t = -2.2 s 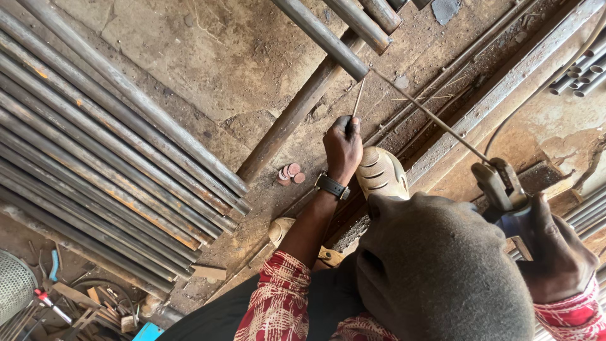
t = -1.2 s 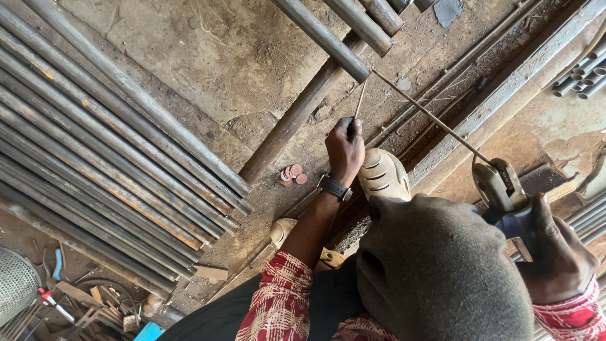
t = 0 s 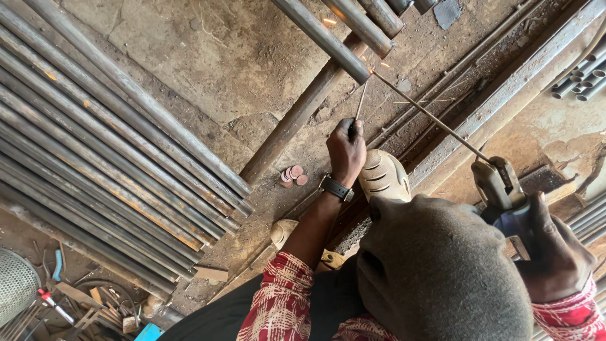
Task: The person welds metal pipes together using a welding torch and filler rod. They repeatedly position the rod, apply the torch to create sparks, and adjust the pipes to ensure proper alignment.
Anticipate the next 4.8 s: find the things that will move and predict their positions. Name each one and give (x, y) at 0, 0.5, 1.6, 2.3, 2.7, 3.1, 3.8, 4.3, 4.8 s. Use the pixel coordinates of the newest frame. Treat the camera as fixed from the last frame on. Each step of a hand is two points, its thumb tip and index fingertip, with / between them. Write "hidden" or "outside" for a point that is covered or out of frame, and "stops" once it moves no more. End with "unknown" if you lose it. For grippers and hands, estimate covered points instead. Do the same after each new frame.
blue welding electrode holder: (512, 209) (508, 209) (523, 210) (503, 214) (497, 214) (498, 212) (496, 208) (524, 194) (521, 117)
thin filler rod: (360, 106) (355, 115) (297, 83) (306, 76) (308, 80) (311, 84) (312, 85) (308, 78) (298, 80)
dark gray steel pipe: (324, 40) (324, 40) (324, 40) (320, 38) (323, 38) (324, 33) (328, 36) (328, 33) (347, 42)
left hand: (357, 121)/(361, 126) (354, 124)/(357, 131) (296, 21)/(295, 29) (309, 2)/(299, 11) (310, 2)/(297, 13) (314, 1)/(292, 12) outside/(293, 11) outside/(269, 8) (290, 10)/(298, 34)
right hand: (490, 239)/(538, 187) (488, 243)/(540, 187) (506, 231)/(559, 196) (494, 242)/(524, 201) (491, 236)/(517, 195) (486, 239)/(522, 190) (491, 232)/(519, 188) (523, 204)/(555, 178) (518, 112)/(521, 106)

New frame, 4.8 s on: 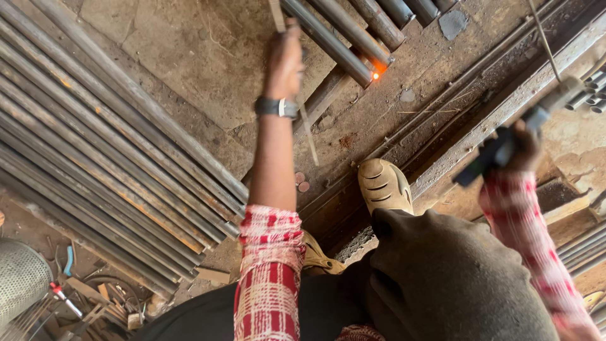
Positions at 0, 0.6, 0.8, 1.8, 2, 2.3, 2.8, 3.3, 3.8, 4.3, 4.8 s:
blue welding electrode holder: (526, 128) (471, 88) (463, 92) (463, 92) (463, 92) (463, 92) (463, 92) (463, 92) (463, 92) (463, 92) (461, 85)
thin filler rod: (297, 90) (276, 106) (273, 102) (255, 78) (275, 52) (284, 45) (311, 99) (327, 120) (338, 110) stops
gray steel pipe: (144, 103) (144, 103) (167, 107) (260, 120) (299, 85) (310, 61) (306, 48) stops
small rusty metal disc: hidden hidden hidden hidden (340, 148) (357, 112) (358, 85) (356, 83) (357, 81) (351, 84) (351, 84)
left hand: (289, 22)/(297, 45) (275, 42)/(266, 59) (205, 86)/(188, 92) (264, 84)/(250, 92) (292, 46)/(279, 50) (305, 44)/(285, 45) (310, 110)/(311, 116) (324, 135)/(321, 135) (341, 127)/(338, 123) (339, 116)/(342, 123) (335, 121)/(338, 128)
right hand: (520, 124)/(523, 118) (427, 114)/(441, 97) (344, 170)/(336, 153) (334, 160)/(338, 163) (348, 151)/(352, 150) (356, 122)/(359, 108) (354, 91)/(361, 82) (355, 87)/(360, 80) (355, 85)/(363, 79) (362, 99)/(369, 90) (471, 73)/(470, 80)

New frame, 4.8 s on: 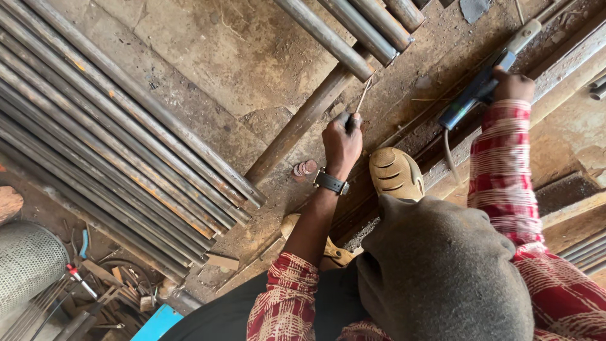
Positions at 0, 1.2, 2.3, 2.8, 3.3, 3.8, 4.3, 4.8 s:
blue welding electrode holder: (490, 76) (521, 218) (508, 214) (505, 211) (513, 217) (533, 223) (518, 229) (515, 224)
thin filler rod: (361, 101) (365, 103) (362, 107) (360, 107) (361, 105) (294, 84) (311, 69) (307, 75)
left hand: (355, 114)/(358, 122) (360, 115)/(365, 126) (357, 119)/(361, 129) (356, 117)/(358, 130) (357, 117)/(359, 127) (309, 39)/(306, 60) outside/(310, 3) (315, 3)/(308, 1)
right hand: (501, 63)/(500, 70) (503, 241)/(552, 201) (495, 239)/(534, 196) (485, 251)/(539, 192) (494, 238)/(548, 194) (511, 237)/(576, 204) (509, 243)/(552, 208) (514, 247)/(540, 202)

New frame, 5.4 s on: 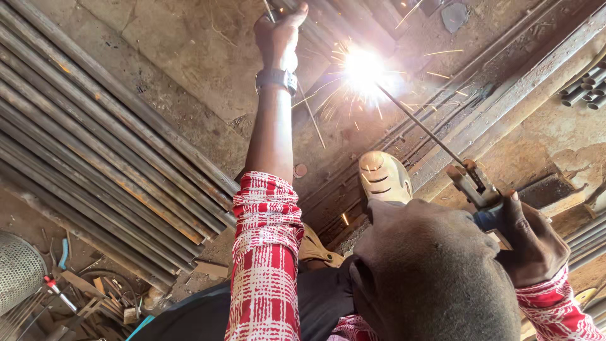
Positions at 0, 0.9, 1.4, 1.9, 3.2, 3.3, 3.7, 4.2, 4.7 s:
blue welding electrode holder: (489, 206) (538, 121) (456, 94) (475, 68) stops
thin filler rod: (296, 78) (292, 78) (290, 113) (112, 212) (284, 92) (317, 41) (311, 21) (322, 25) (352, 108)
gray steel pipe: (315, 38) (325, 38) (381, 23) stops
gray steel pipe: (131, 106) (131, 106) (131, 106) hidden (303, 73) (318, 65) (341, 32) (368, 15) (376, 12)
small rusty metal disc: hidden hidden hidden hidden (393, 127) (391, 119) (384, 104) (386, 86) (376, 79)
left hand: (304, 6)/(296, 10) outside/(293, 20) (302, 24)/(301, 34) (182, 111)/(155, 102) (317, 50)/(303, 54) (325, 40)/(308, 41) (331, 18)/(315, 23) (328, 28)/(300, 11) (347, 127)/(345, 115)
right hand: (478, 229)/(512, 190) (521, 125)/(551, 114) (466, 90)/(480, 84) (299, 178)/(291, 165) (389, 131)/(391, 118) (388, 124)/(390, 112) (389, 101)/(389, 100) (393, 91)/(396, 86) (371, 86)/(380, 71)

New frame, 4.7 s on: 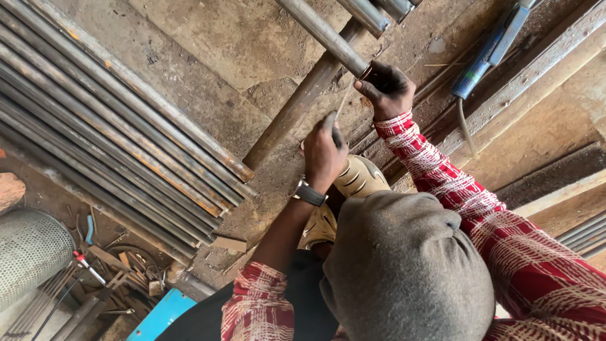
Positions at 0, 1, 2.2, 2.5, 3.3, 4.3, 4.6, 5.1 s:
blue welding electrode holder: (495, 45) (495, 45) (576, 187) (511, 221) (488, 210) (497, 213) (501, 207) (489, 207)
thin filler rod: (341, 106) (355, 101) (359, 92) (358, 91) (360, 95) (356, 96) (304, 64) (314, 57)
gray steel pipe: (325, 37) (325, 37) (325, 37) (325, 37) (325, 37) (325, 37) (325, 37) (324, 23)
left hand: (336, 128)/(333, 114) (352, 114)/(355, 109) (356, 109)/(362, 115) (355, 109)/(361, 114) (355, 112)/(360, 112) (353, 110)/(358, 110) (317, 57)/(316, 69) outside/(307, 9)
right hand: (358, 83)/(369, 64) (357, 76)/(368, 62) (574, 210)/(593, 167) (480, 249)/(549, 212) (472, 249)/(521, 195) (470, 247)/(533, 204) (472, 240)/(538, 196) (465, 229)/(522, 192)

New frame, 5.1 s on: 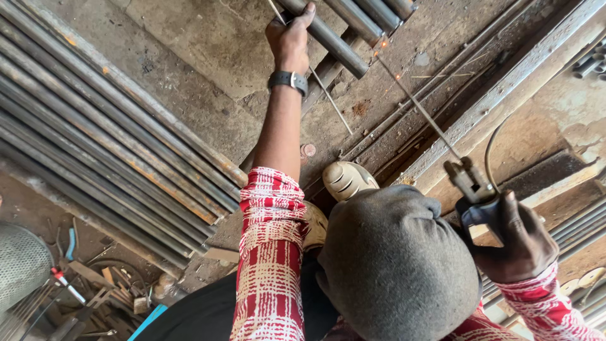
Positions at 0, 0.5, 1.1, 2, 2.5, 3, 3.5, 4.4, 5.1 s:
blue welding electrode holder: (480, 204) (468, 198) (468, 195) (500, 182) (470, 99) (425, 107) stops
thin filler rod: (311, 69) (310, 73) (310, 75) (306, 72) (230, 98) (161, 151) (180, 178) (267, 94) (257, 64)
gray steel pipe: (324, 36) (327, 35) (328, 38) (324, 35) (326, 54) (326, 54) (326, 54) hidden hidden
rust-spotted steel pipe: (133, 94) (133, 94) (133, 94) (133, 94) (133, 94) (153, 148) (156, 155) (258, 57) (237, 59)
left hand: (308, 11)/(304, 26) outside/(288, 6) outside/(286, 8) outside/(281, 13) (198, 17)/(161, 37) (181, 148)/(154, 161) (155, 153)/(158, 135) (281, 53)/(272, 54) (278, 59)/(236, 58)
right hand: (460, 224)/(509, 185) (455, 231)/(495, 184) (448, 228)/(493, 185) (455, 209)/(530, 167) (475, 90)/(475, 87) (338, 172)/(336, 145) (297, 168)/(286, 161) (338, 124)/(340, 109) (333, 112)/(337, 100)

